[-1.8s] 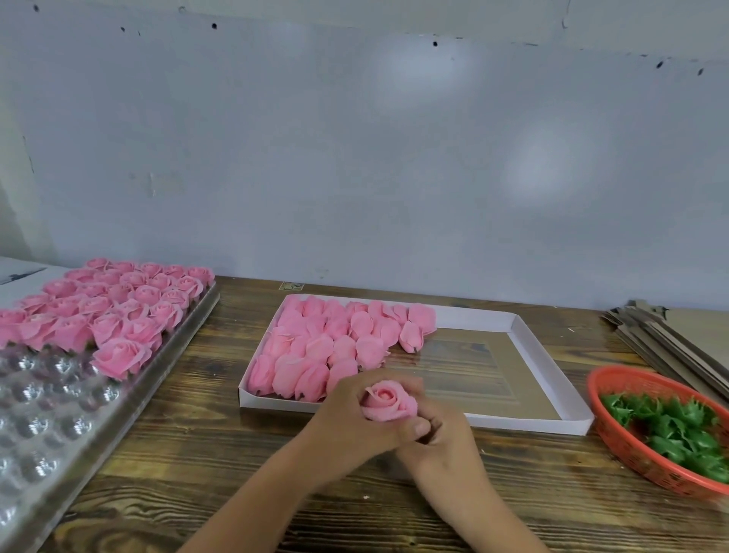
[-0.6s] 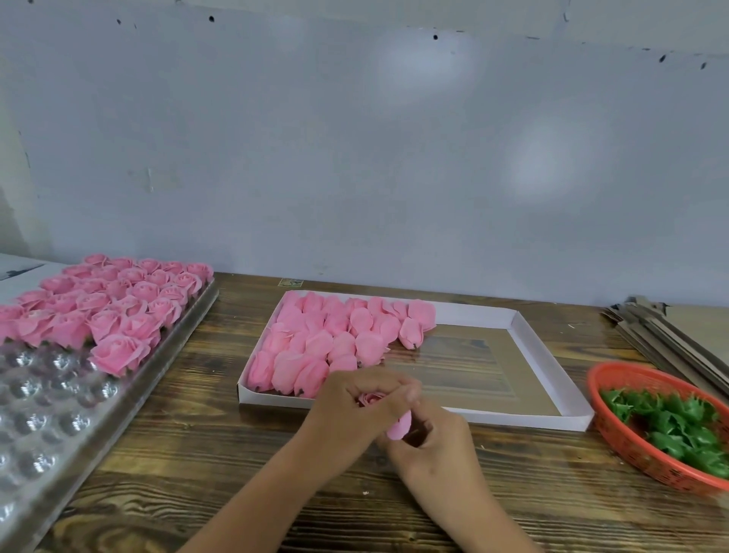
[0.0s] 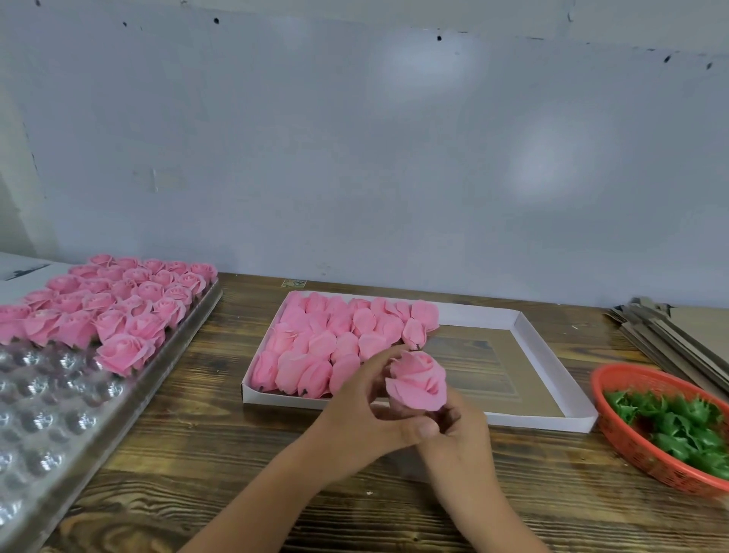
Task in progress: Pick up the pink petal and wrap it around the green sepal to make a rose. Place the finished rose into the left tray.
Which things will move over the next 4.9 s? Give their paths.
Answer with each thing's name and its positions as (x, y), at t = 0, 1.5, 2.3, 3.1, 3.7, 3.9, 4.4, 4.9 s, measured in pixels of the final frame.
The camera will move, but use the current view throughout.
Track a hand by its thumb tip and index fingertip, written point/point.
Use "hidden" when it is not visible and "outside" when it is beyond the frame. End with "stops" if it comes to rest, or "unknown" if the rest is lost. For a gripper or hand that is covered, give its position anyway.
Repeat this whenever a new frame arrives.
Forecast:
pink rose with green sepal: (416, 383) (380, 369) (81, 377) (108, 381) (113, 378) (109, 377) (99, 378) (99, 378)
left hand: (444, 425)/(424, 347) (404, 393)/(398, 361) (86, 410)/(83, 381) (91, 415)/(107, 381) (93, 404)/(129, 364) (89, 394)/(118, 344) (318, 400)/(323, 376) (310, 407)/(320, 410)
right hand: (392, 408)/(386, 387) (382, 418)/(397, 397) (406, 411)/(398, 389) (407, 409)/(397, 390) (407, 411)/(396, 391) (406, 411)/(396, 392) (410, 408)/(403, 388) (352, 379)/(368, 405)

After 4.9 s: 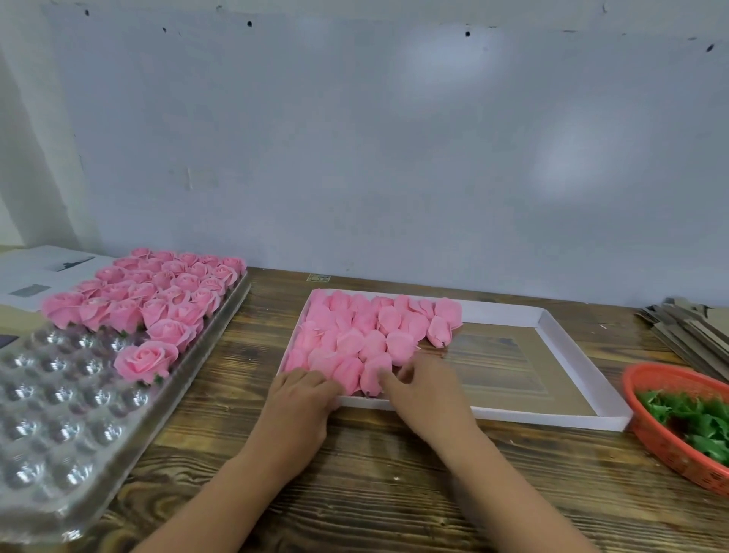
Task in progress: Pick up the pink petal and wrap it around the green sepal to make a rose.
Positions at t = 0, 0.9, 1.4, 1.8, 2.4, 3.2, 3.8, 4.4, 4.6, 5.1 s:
pink petal rosebud: (375, 373) (430, 354) (410, 357) (398, 374) (392, 384) (397, 385) (404, 369) (389, 372) (399, 374) (394, 389)
left hand: (338, 396)/(347, 399) (346, 399)/(353, 380) (447, 374)/(450, 361) (427, 362)/(436, 361) (414, 342)/(428, 370) (405, 346)/(418, 362) (397, 353)/(404, 359) (405, 362)/(407, 355) (408, 346)/(397, 339) (417, 370)/(431, 377)
right hand: (379, 370)/(395, 395) (424, 363)/(426, 359) (402, 389)/(408, 363) (406, 383)/(381, 376) (398, 374)/(367, 406) (398, 370)/(379, 392) (398, 377)/(381, 383) (396, 380)/(383, 361) (400, 382)/(381, 361) (399, 390)/(365, 393)

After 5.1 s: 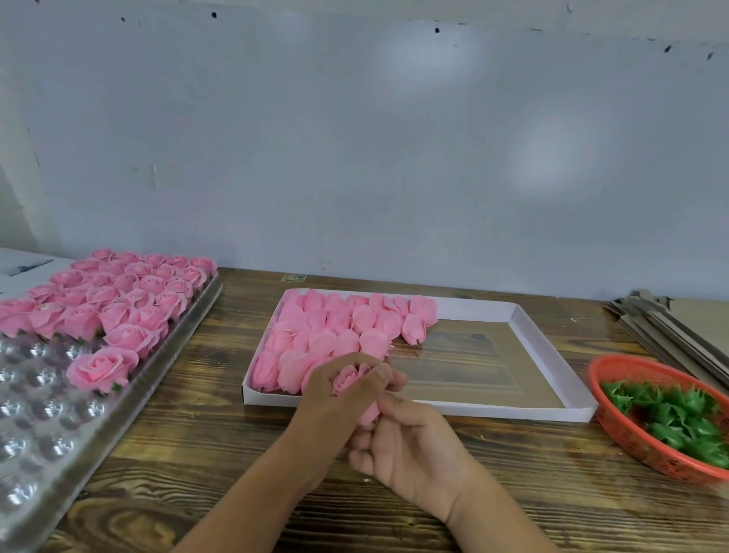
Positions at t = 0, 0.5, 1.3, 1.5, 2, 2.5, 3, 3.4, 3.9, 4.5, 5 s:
left hand: (383, 369)/(398, 376) (356, 354)/(359, 380) (330, 347)/(334, 387) stops
right hand: (363, 390)/(331, 394) (354, 386)/(321, 385) (410, 356)/(383, 370) (494, 335)/(480, 330) (606, 403)/(609, 396) (621, 382)/(628, 404) (645, 394)/(637, 405) (652, 398)/(644, 400) (670, 391)/(653, 390) (644, 406)/(691, 424) (670, 402)/(708, 422)

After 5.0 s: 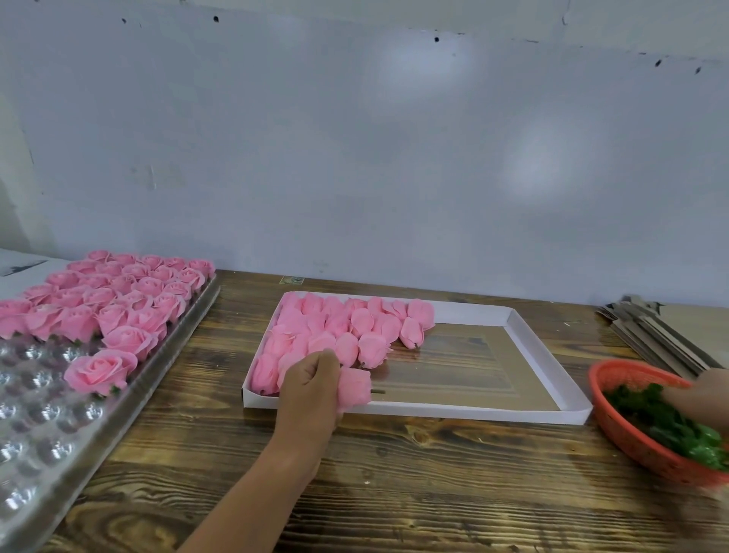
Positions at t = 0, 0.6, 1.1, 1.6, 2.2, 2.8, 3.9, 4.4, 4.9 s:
green plastic sepal: hidden hidden (470, 357) (420, 391) (393, 395) (410, 386) (384, 386) (373, 392) (370, 397)
left hand: (327, 352)/(336, 387) (332, 355)/(336, 387) (336, 356)/(341, 386) (333, 359)/(336, 392) (337, 359)/(343, 394) (331, 359)/(338, 392) (323, 358)/(331, 392) (324, 359)/(333, 392) (329, 367)/(350, 386)
right hand: (661, 406)/(698, 425) (676, 344)/(675, 355) (449, 362)/(451, 343) (413, 403)/(393, 383) (379, 408)/(363, 379) (380, 391)/(379, 370) (381, 399)/(376, 372) (378, 409)/(371, 378) (377, 418)/(365, 378)

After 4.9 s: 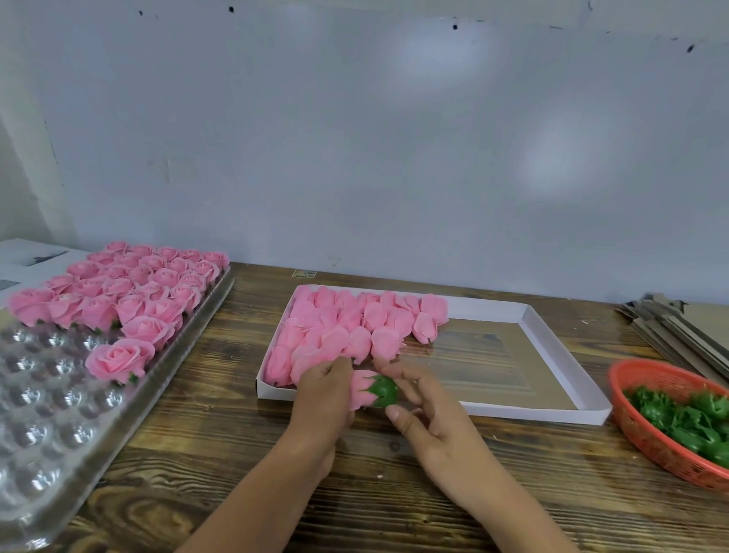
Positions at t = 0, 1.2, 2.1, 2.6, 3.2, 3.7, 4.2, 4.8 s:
pink petal rosebud: (361, 389) (364, 384) (364, 386) (369, 390) (374, 393) (372, 379) (380, 379) (375, 372)
green plastic sepal: (384, 391) (387, 383) (386, 386) (387, 393) (383, 402) (390, 383) (393, 379) (401, 386)
left hand: (342, 360)/(363, 379) (331, 345)/(344, 383) (332, 348)/(340, 386) (345, 350)/(350, 387) (358, 352)/(359, 386) (351, 345)/(374, 373) (369, 348)/(381, 379) (397, 368)/(389, 359)
right hand: (391, 412)/(379, 371) (385, 396)/(379, 372) (385, 407)/(383, 375) (386, 408)/(376, 380) (389, 401)/(377, 380) (390, 404)/(386, 367) (390, 399)/(396, 368) (389, 402)/(395, 368)

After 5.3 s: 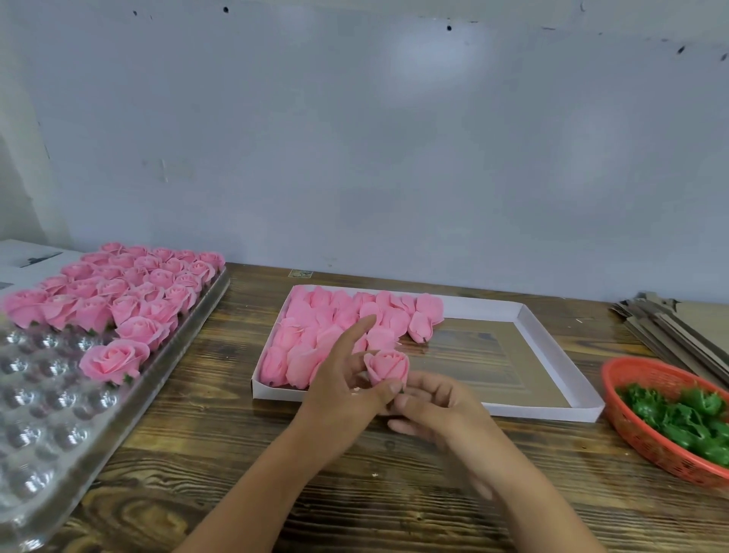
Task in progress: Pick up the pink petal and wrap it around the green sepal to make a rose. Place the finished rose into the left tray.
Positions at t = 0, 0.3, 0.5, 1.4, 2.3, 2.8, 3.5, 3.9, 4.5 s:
pink petal rosebud: (386, 368) (388, 378) (392, 397) (381, 403) (380, 404) (384, 388) (375, 390) (401, 366) (264, 340)
left hand: (404, 386)/(385, 317) (401, 389)/(401, 334) (398, 367)/(408, 367) (414, 379)/(424, 377) (415, 382)/(420, 398) (421, 404)/(423, 377) (416, 388)/(421, 382) (420, 395)/(420, 355) (288, 365)/(284, 324)
right hand: (388, 401)/(375, 377) (385, 411)/(370, 391) (376, 422)/(368, 389) (372, 428)/(371, 403) (366, 428)/(360, 409) (372, 423)/(368, 377) (370, 424)/(362, 400) (389, 399)/(385, 365) (392, 400)/(391, 367)

